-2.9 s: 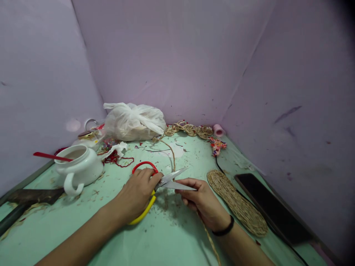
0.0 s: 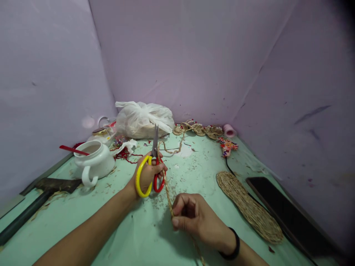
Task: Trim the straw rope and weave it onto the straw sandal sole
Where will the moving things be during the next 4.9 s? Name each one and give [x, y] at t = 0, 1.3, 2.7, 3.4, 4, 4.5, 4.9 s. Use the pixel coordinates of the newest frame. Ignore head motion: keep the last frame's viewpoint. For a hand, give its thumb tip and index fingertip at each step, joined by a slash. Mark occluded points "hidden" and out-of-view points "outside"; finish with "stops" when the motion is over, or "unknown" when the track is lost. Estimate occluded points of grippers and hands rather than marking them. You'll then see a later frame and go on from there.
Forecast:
scissors with red and yellow handles: [154, 159] [162, 162] [168, 183] [166, 183] [162, 178] [166, 184] [165, 185]
braided straw rope: [170, 207] [175, 193] [191, 187] [192, 190] [193, 187] [191, 188] [190, 187]
left hand: [165, 164]/[161, 157] [173, 170]/[170, 162] [159, 187]/[172, 174] [156, 189]/[168, 182] [154, 184]/[167, 174] [159, 186]/[170, 178] [156, 190]/[167, 185]
right hand: [168, 226]/[177, 215] [175, 193]/[170, 199] [187, 191]/[187, 180] [188, 189]/[187, 182] [191, 186]/[187, 177] [190, 193]/[185, 183] [189, 190]/[188, 186]

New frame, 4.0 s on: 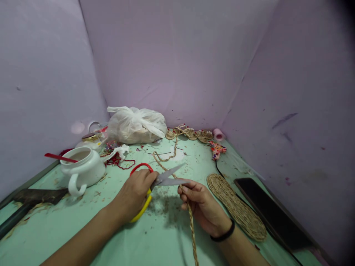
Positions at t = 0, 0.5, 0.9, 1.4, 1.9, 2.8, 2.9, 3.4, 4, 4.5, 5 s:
scissors with red and yellow handles: [154, 183] [158, 189] [157, 190] [185, 148] [201, 131] [160, 187] [159, 186] [160, 187] [151, 178] [158, 185] [156, 186]
braided straw rope: [183, 191] [182, 192] [180, 190] [181, 182] [182, 183] [185, 186] [185, 186] [187, 187] [183, 184] [186, 184] [184, 181]
left hand: [146, 189]/[158, 179] [150, 191]/[162, 183] [147, 196]/[159, 190] [157, 160]/[162, 156] [199, 143]/[196, 138] [152, 194]/[162, 179] [152, 193]/[163, 180] [150, 192]/[163, 183] [147, 186]/[159, 174] [152, 191]/[163, 179] [148, 193]/[161, 180]
right hand: [181, 190]/[178, 181] [180, 197]/[175, 187] [179, 193]/[178, 190] [180, 190]/[181, 186] unknown

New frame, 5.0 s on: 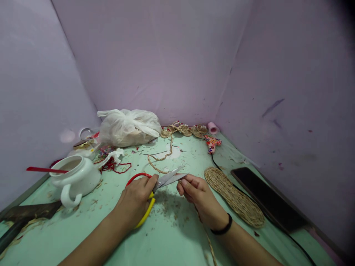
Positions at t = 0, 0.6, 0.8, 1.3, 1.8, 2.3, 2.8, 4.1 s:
scissors with red and yellow handles: [154, 187] [144, 179] [141, 178] [146, 181] [156, 188] [155, 186] [158, 189] [137, 175]
braided straw rope: [180, 180] [180, 176] [180, 177] [177, 180] [175, 183] [176, 185] [179, 190] [176, 195]
left hand: [146, 195]/[158, 181] [143, 185]/[150, 181] [143, 181]/[146, 179] [142, 188]/[151, 180] [149, 193]/[162, 178] [148, 188]/[159, 178] [148, 192]/[162, 181] [151, 178]/[147, 171]
right hand: [179, 179]/[179, 190] [182, 178]/[177, 174] [180, 181]/[177, 175] [178, 183]/[172, 184] [179, 194]/[170, 186] [177, 188]/[172, 189] [179, 190]/[176, 193] [177, 197]/[174, 196]

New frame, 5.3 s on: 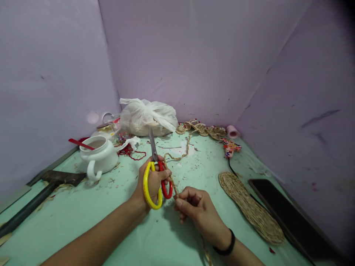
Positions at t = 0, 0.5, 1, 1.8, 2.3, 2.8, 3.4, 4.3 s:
scissors with red and yellow handles: [156, 166] [157, 165] [164, 169] [174, 183] [173, 179] [173, 179] [172, 180] [158, 162]
braided straw rope: [176, 193] [176, 192] [179, 190] [198, 185] [197, 181] [197, 181] [199, 182] [182, 194]
left hand: [171, 170]/[164, 161] [172, 172]/[165, 162] [177, 177]/[171, 167] [166, 187]/[179, 177] [164, 182]/[176, 173] [165, 179]/[174, 173] [164, 184]/[173, 180] [171, 165]/[166, 160]
right hand: [174, 199]/[178, 204] [176, 201]/[175, 201] [177, 192]/[177, 194] [195, 184]/[195, 176] [197, 183]/[194, 176] [197, 186]/[193, 178] [199, 185]/[195, 179] [182, 198]/[178, 189]

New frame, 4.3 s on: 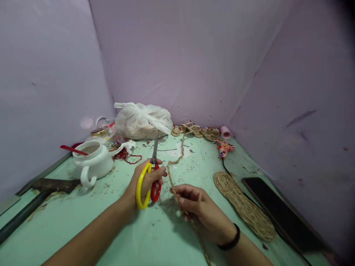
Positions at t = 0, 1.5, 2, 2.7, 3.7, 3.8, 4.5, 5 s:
scissors with red and yellow handles: [153, 166] [156, 168] [156, 168] [169, 182] [160, 181] [159, 177] [167, 182] [166, 182]
braided straw rope: [176, 197] [172, 196] [188, 183] [186, 181] [187, 185] stops
left hand: [165, 168]/[160, 163] [172, 173]/[163, 164] [162, 173]/[163, 169] [162, 182]/[171, 175] [154, 187]/[164, 182] [153, 185]/[162, 180] [161, 182]/[170, 176] [157, 181]/[168, 180]
right hand: [176, 200]/[173, 192] [171, 201]/[170, 201] [184, 186]/[182, 182] [184, 193]/[182, 182] [187, 194]/[183, 180] [186, 195]/[180, 178] [187, 192]/[181, 182] [192, 199]/[185, 190]

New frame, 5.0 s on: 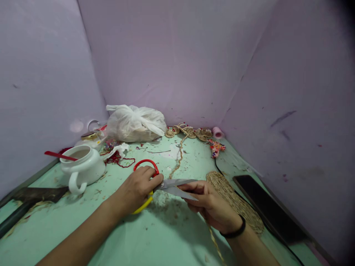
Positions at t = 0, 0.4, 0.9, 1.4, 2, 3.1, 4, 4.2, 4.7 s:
scissors with red and yellow handles: [159, 185] [158, 185] [146, 172] [156, 181] [163, 188] [161, 187] [158, 180] [158, 182] [161, 185]
braided straw rope: [177, 186] [177, 187] [174, 197] [166, 203] [174, 193] [179, 190] [170, 195] [169, 195] [180, 188]
left hand: [150, 184]/[162, 182] [151, 183]/[159, 185] [155, 178]/[154, 173] [169, 194]/[165, 181] [174, 200]/[171, 188] [152, 188]/[163, 182] [172, 191]/[166, 180] [173, 196]/[168, 184] [168, 194]/[169, 186]
right hand: [183, 200]/[177, 191] [183, 199]/[175, 191] [173, 206]/[171, 199] [162, 217]/[163, 213] [174, 190]/[174, 185] [175, 193]/[174, 183] [166, 204]/[169, 184] [171, 194]/[169, 184] [178, 187]/[177, 177]

